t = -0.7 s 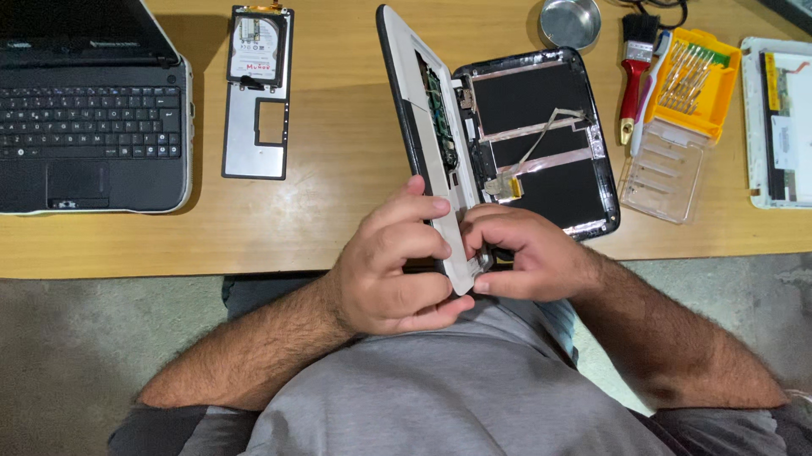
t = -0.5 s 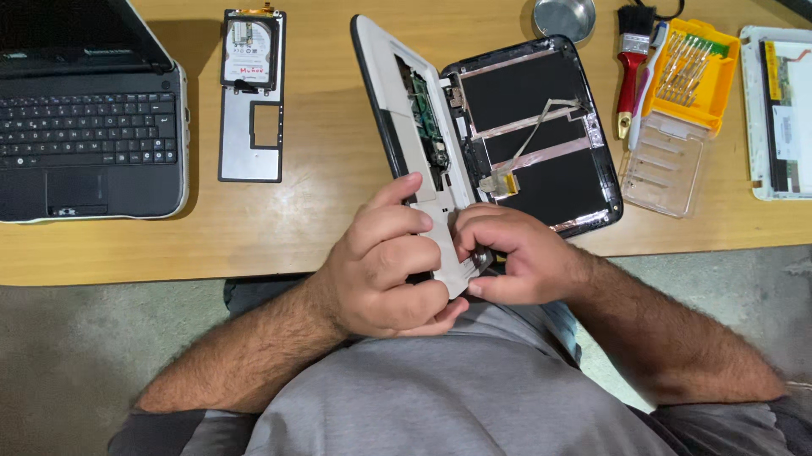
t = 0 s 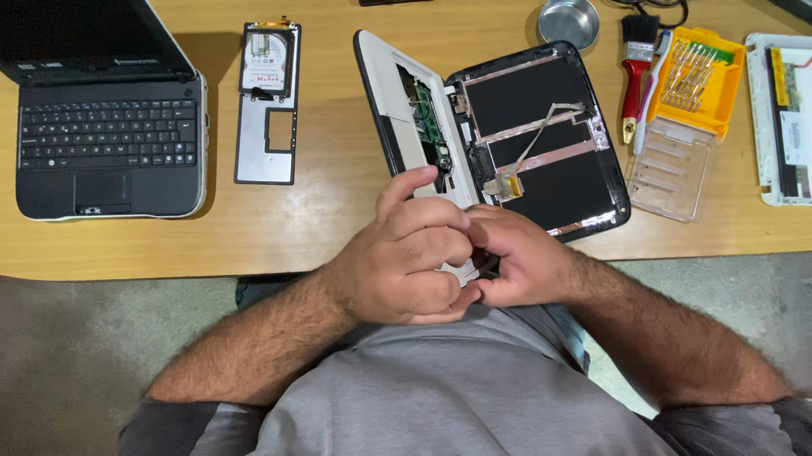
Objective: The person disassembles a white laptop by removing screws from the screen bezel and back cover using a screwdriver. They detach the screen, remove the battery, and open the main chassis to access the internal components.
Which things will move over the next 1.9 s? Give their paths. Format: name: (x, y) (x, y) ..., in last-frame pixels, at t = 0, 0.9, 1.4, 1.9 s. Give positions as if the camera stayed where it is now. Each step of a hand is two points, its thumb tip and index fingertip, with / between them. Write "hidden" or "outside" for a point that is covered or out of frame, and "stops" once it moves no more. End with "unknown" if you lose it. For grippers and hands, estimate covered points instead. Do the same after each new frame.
white partly disassembled laptop: (482, 149) (499, 147) (499, 151) (458, 172)
left hand: (483, 287)/(435, 290) (508, 269)/(490, 279) (497, 291)/(468, 196) (263, 167)/(271, 118)
right hand: (461, 283)/(457, 258) (467, 281)/(457, 239) (475, 288)/(479, 259) (451, 323)/(472, 284)

